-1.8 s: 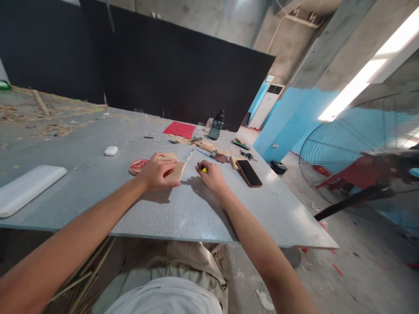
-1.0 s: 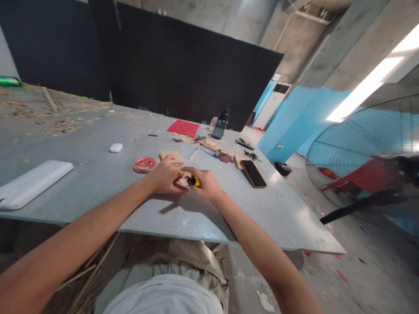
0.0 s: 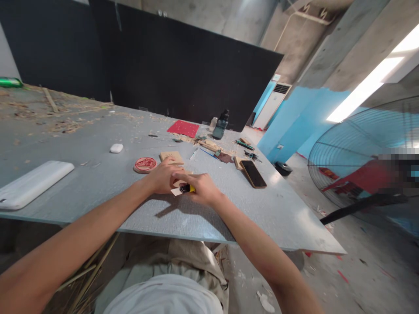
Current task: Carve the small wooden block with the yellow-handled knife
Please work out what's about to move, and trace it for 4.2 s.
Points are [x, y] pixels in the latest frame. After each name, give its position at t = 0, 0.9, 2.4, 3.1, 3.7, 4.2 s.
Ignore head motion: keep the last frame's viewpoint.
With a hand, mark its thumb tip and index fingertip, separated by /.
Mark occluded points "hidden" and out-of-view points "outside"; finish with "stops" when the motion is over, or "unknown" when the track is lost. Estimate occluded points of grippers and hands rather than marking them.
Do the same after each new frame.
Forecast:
small wooden block: [177, 188] [180, 175] [184, 175] [180, 166] [173, 160] [177, 158]
yellow-handled knife: [187, 188] [195, 176] [199, 177] [203, 167] [200, 165] [199, 166]
left hand: [183, 184]/[182, 182] [188, 186]/[181, 177] [183, 172]/[184, 162] [182, 169]/[182, 163] [176, 160]/[176, 157] [175, 160]/[175, 158]
right hand: [187, 192]/[172, 176] [194, 179]/[184, 164] [200, 181]/[184, 169] [201, 170]/[198, 157] [196, 169]/[198, 165] [194, 169]/[196, 168]

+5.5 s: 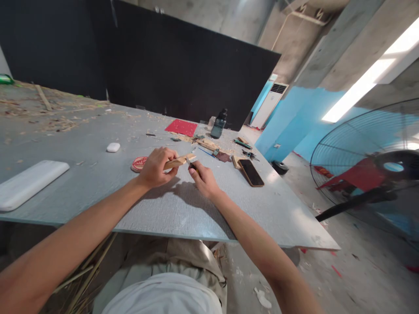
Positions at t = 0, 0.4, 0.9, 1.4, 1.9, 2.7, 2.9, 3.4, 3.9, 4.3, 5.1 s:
yellow-handled knife: [192, 166] [192, 167] [191, 167] [190, 167] [191, 167] [190, 160] [218, 158] [206, 161] [199, 164] stops
left hand: [176, 166]/[174, 162] [178, 169]/[176, 164] [183, 170]/[183, 163] [182, 168]/[184, 165] [182, 166]/[183, 159] [177, 163]/[181, 155] [174, 162]/[178, 152] [173, 165]/[181, 156] [178, 165]/[179, 157] stops
right hand: [189, 169]/[188, 171] [189, 169]/[185, 168] [188, 169]/[184, 167] [187, 169]/[183, 171] [187, 169]/[186, 173] [189, 162]/[192, 163] [214, 159]/[214, 163] [202, 162]/[203, 167] [195, 165]/[197, 170] stops

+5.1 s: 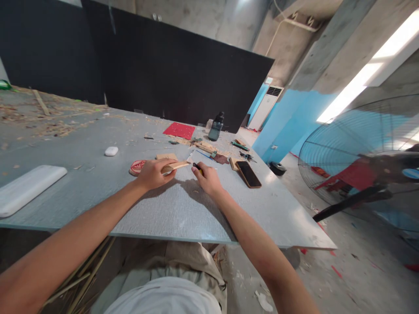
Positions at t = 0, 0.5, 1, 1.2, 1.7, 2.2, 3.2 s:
yellow-handled knife: [197, 167] [197, 167] [197, 167] [196, 167] [190, 173] [190, 172] [205, 166]
right hand: [192, 168]/[195, 174] [192, 168]/[195, 174] [192, 169]/[195, 174] [191, 169]/[195, 174] [183, 175]/[188, 180] [185, 173]/[188, 179] [200, 166]/[203, 173]

